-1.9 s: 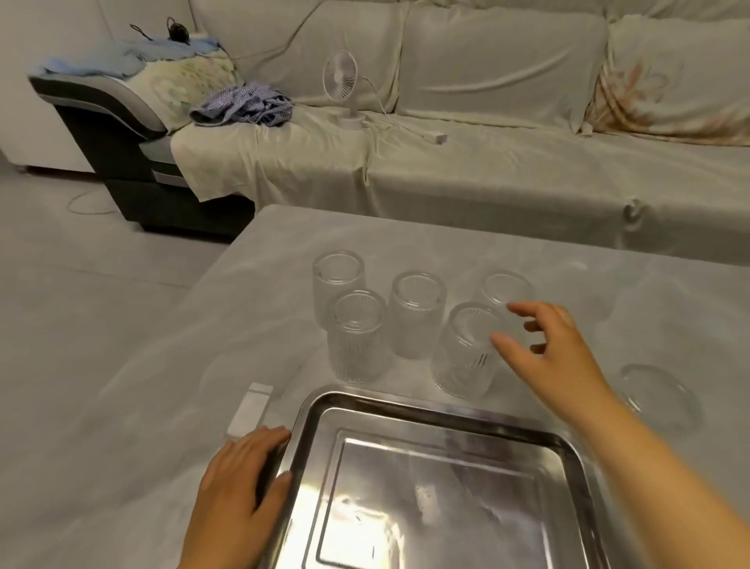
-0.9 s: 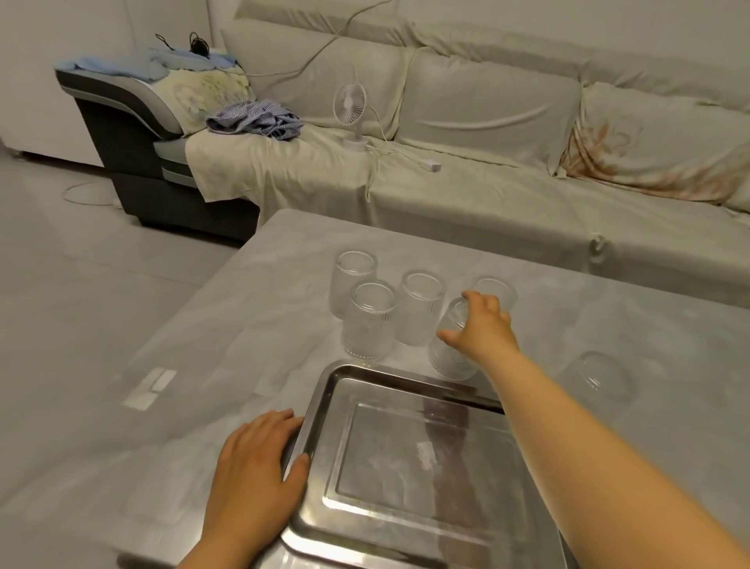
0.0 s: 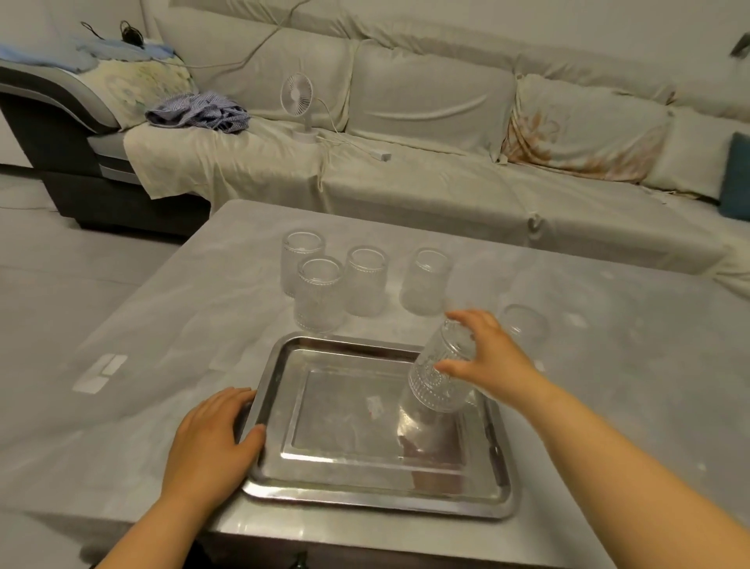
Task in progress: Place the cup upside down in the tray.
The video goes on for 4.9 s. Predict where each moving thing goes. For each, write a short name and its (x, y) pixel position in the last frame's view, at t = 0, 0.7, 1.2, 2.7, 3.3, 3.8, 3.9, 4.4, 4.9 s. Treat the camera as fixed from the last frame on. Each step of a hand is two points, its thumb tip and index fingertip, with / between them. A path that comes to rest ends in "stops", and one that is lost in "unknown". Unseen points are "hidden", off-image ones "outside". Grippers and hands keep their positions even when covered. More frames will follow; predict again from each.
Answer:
clear ribbed glass cup: (516, 334) (516, 334) (513, 344) (375, 368) (384, 368) stops
clear ribbed glass cup: (427, 282) (427, 282) (427, 282) (427, 282) (427, 282) (421, 282) (420, 282) (418, 237) (305, 338)
left hand: (263, 425)/(255, 388) (268, 427)/(261, 391) (264, 426)/(261, 393) (263, 421)/(260, 388) (265, 418)/(260, 385) (266, 414)/(257, 374) (266, 413)/(257, 373) (266, 417)/(258, 388) (252, 407)/(256, 389)
right hand: (430, 364)/(440, 309) (437, 369)/(443, 319) (502, 342)/(521, 310) (365, 369)/(363, 308) (386, 290)/(400, 262) (406, 264)/(426, 239) (406, 267)/(423, 244) (406, 244)/(421, 197) (293, 345)/(291, 283)

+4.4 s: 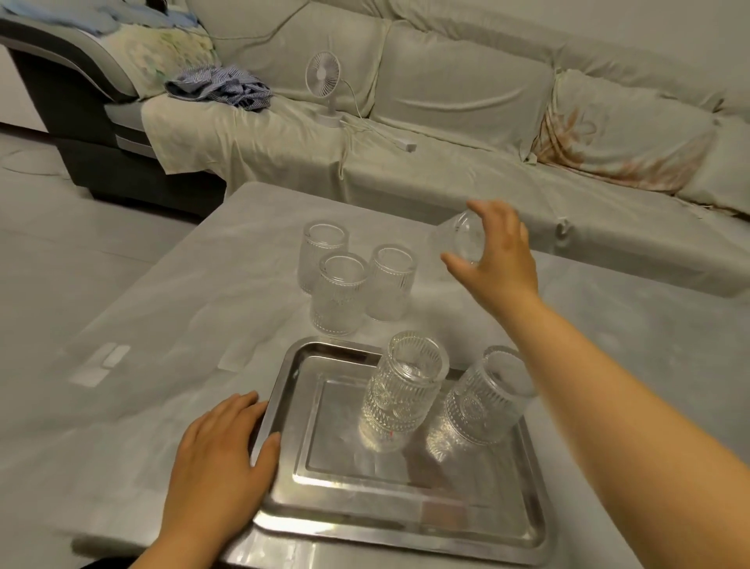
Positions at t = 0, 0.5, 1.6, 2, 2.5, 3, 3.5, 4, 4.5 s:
clear ribbed glass cup: (458, 242) (327, 346) (342, 367) stops
clear ribbed glass cup: (390, 282) (390, 282) (390, 282) (386, 283) (411, 251) (526, 402) (485, 467) (484, 470) (492, 469)
left hand: (278, 430)/(271, 395) (264, 418)/(269, 396) (271, 420)/(270, 395) (273, 420)/(272, 399) (276, 424)/(272, 400) (274, 431)/(267, 407) (274, 434)/(266, 413) (271, 434)/(265, 412) (267, 429)/(266, 399)
right hand: (445, 249)/(467, 198) (315, 356)/(317, 285) (377, 286)/(390, 254) (369, 277)/(390, 238) (402, 244)/(437, 203) (523, 423)/(541, 325) (479, 491)/(478, 392) (478, 483)/(481, 387) (409, 305)/(427, 265)

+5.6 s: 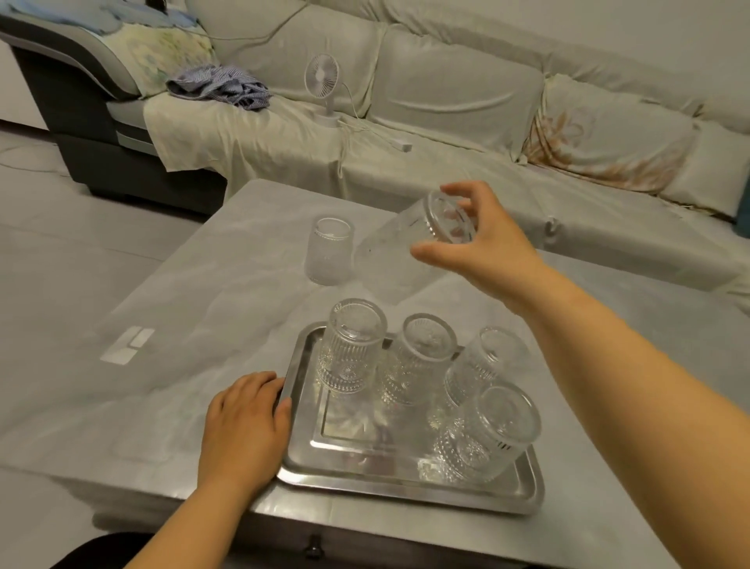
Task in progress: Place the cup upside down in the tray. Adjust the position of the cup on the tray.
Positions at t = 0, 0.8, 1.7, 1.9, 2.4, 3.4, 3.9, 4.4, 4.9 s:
clear ribbed glass cup: (412, 246) (400, 421) (412, 421) stops
clear ribbed glass cup: (329, 250) (329, 250) (329, 250) (329, 250) (327, 251) (323, 411) (329, 420) (336, 417) (351, 416)
left hand: (285, 392)/(285, 371) (284, 394)/(284, 375) (285, 391)/(284, 364) (286, 389)/(283, 360) (282, 387)/(284, 356) (241, 408)/(260, 390) (265, 405)/(268, 384) (334, 449)/(290, 367) (374, 436)/(331, 360)
right hand: (408, 242)/(434, 182) (398, 439)/(382, 357) (369, 260)/(377, 221) (333, 246)/(347, 208) (312, 240)/(328, 210) (308, 422)/(307, 330) (314, 423)/(319, 341) (547, 442)/(537, 419) (556, 429)/(533, 411)

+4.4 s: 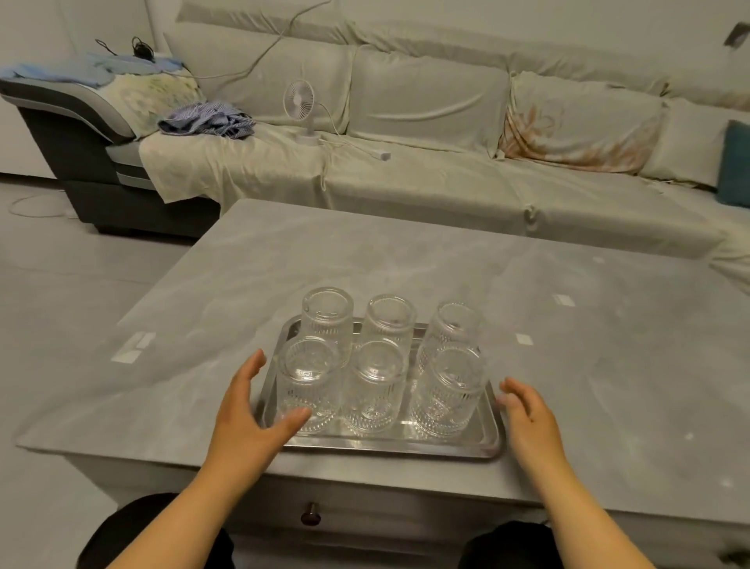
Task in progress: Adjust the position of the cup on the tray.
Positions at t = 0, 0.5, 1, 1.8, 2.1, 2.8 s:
clear ribbed glass cup: (326, 324) (326, 324) (326, 324) (336, 322) stops
clear ribbed glass cup: (308, 384) (323, 383) (336, 383) stops
left hand: (307, 410)/(265, 345) (343, 398)/(301, 337) (333, 379)/(297, 330) (312, 311)/(325, 299) (307, 311)/(330, 305) (271, 394)/(270, 364)
right hand: (503, 394)/(497, 377) (512, 383)/(496, 372) (508, 381)/(492, 371) (503, 383)/(484, 373) stops

